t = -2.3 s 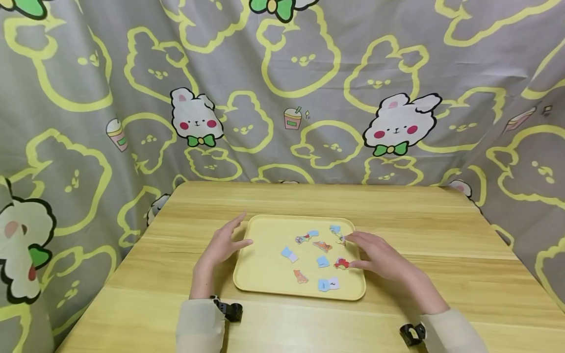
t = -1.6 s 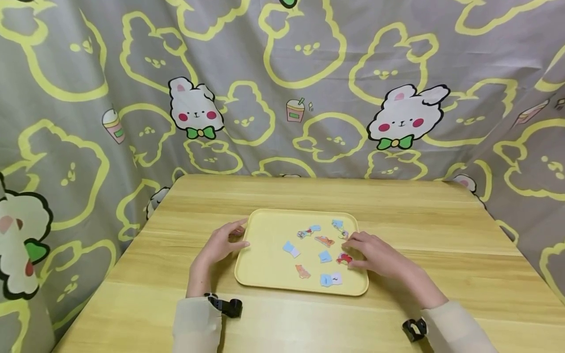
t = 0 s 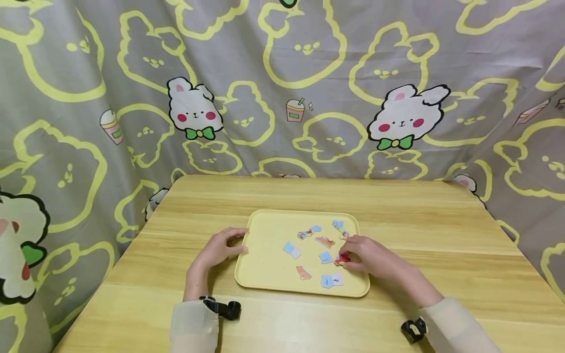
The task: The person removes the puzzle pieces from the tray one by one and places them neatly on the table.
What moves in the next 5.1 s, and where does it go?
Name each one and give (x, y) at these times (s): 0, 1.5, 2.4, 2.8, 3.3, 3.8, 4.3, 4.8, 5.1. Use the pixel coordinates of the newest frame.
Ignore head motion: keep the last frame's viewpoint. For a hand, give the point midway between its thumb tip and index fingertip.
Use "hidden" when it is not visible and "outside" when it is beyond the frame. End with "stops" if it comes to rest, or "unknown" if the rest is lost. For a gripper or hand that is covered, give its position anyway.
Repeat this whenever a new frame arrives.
red puzzle piece: (343, 259) (343, 238) (345, 233) (348, 232) (355, 231) (362, 232) (372, 232) (379, 232) (383, 232)
right hand: (343, 263) (344, 243) (347, 239) (350, 237) (356, 236) (364, 236) (374, 237) (381, 237) (386, 238)

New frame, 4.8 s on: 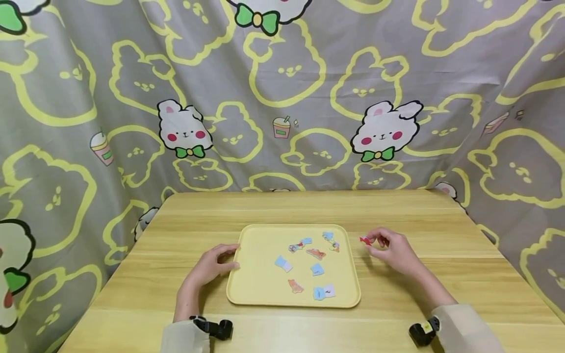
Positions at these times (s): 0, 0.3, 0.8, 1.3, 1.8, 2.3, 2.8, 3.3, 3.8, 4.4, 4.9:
red puzzle piece: (366, 241) (371, 241) (371, 243) (370, 248) (370, 252) (370, 254) (369, 254) (367, 253) (367, 253) hidden hidden
right hand: (369, 246) (374, 247) (375, 247) (373, 252) (373, 255) (373, 258) (372, 258) (371, 250) (368, 248) (357, 247) (348, 246)

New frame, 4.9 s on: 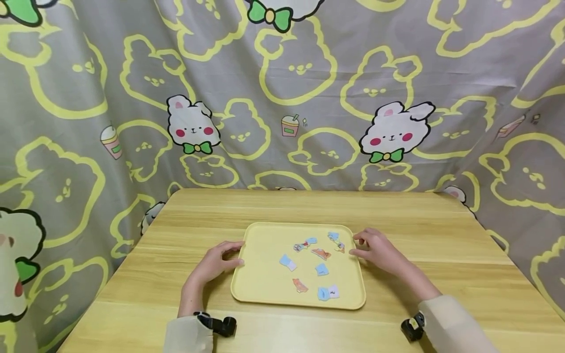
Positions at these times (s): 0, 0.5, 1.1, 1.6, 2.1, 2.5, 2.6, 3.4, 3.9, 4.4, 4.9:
blue and yellow puzzle piece: (336, 240) (336, 240) (336, 240) (336, 239) (336, 238) (335, 236) (334, 235) (337, 229) (340, 229) (349, 232) (360, 234)
right hand: (354, 247) (344, 245) (339, 243) (338, 244) (338, 242) (336, 240) (336, 240) (337, 234) (341, 234) (351, 236) (362, 238)

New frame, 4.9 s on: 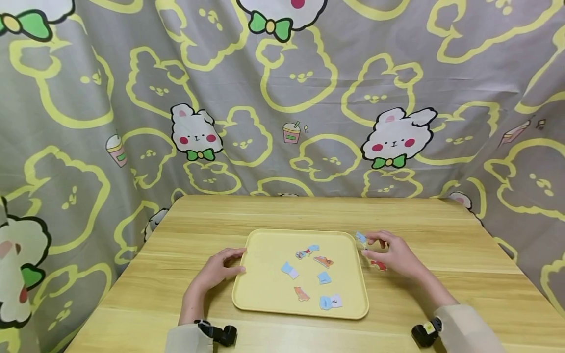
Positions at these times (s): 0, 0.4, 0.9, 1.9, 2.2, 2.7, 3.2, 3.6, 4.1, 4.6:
blue and yellow puzzle piece: (363, 241) (373, 243) (383, 247) (395, 256) (395, 259) stops
right hand: (365, 246) (375, 250) (386, 252) (399, 260) (399, 264) stops

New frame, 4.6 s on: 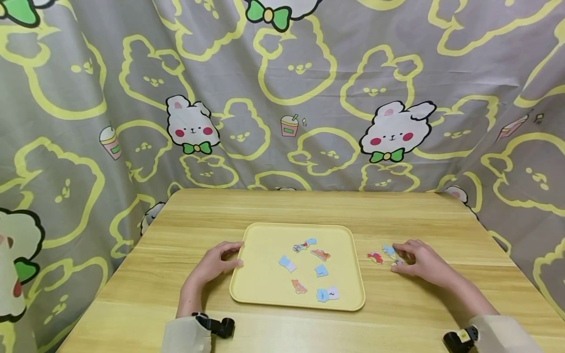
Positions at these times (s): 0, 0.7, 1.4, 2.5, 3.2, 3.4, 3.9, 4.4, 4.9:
blue and lilac puzzle piece: (328, 294) (328, 294) (328, 294) (328, 294) (327, 295) (328, 295) (328, 290) (327, 283) (328, 280)
right hand: (395, 258) (386, 255) (360, 265) (333, 293) (334, 297) (334, 297) (335, 293) (334, 288) (334, 285)

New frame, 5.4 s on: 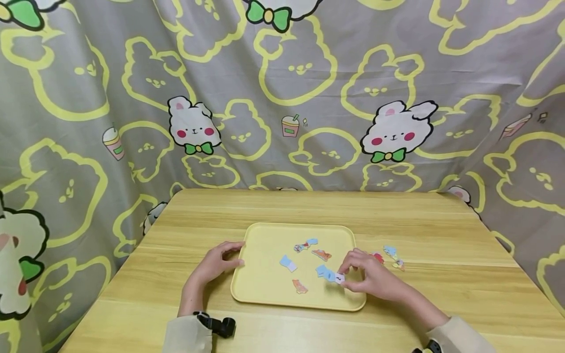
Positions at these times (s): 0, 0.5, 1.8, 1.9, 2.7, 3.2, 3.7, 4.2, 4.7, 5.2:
blue and lilac puzzle piece: (335, 277) (344, 273) (383, 263) (385, 262) (404, 259) (416, 259) stops
right hand: (341, 283) (351, 280) (390, 272) (392, 272) (414, 269) (425, 268) (425, 269) (425, 270) stops

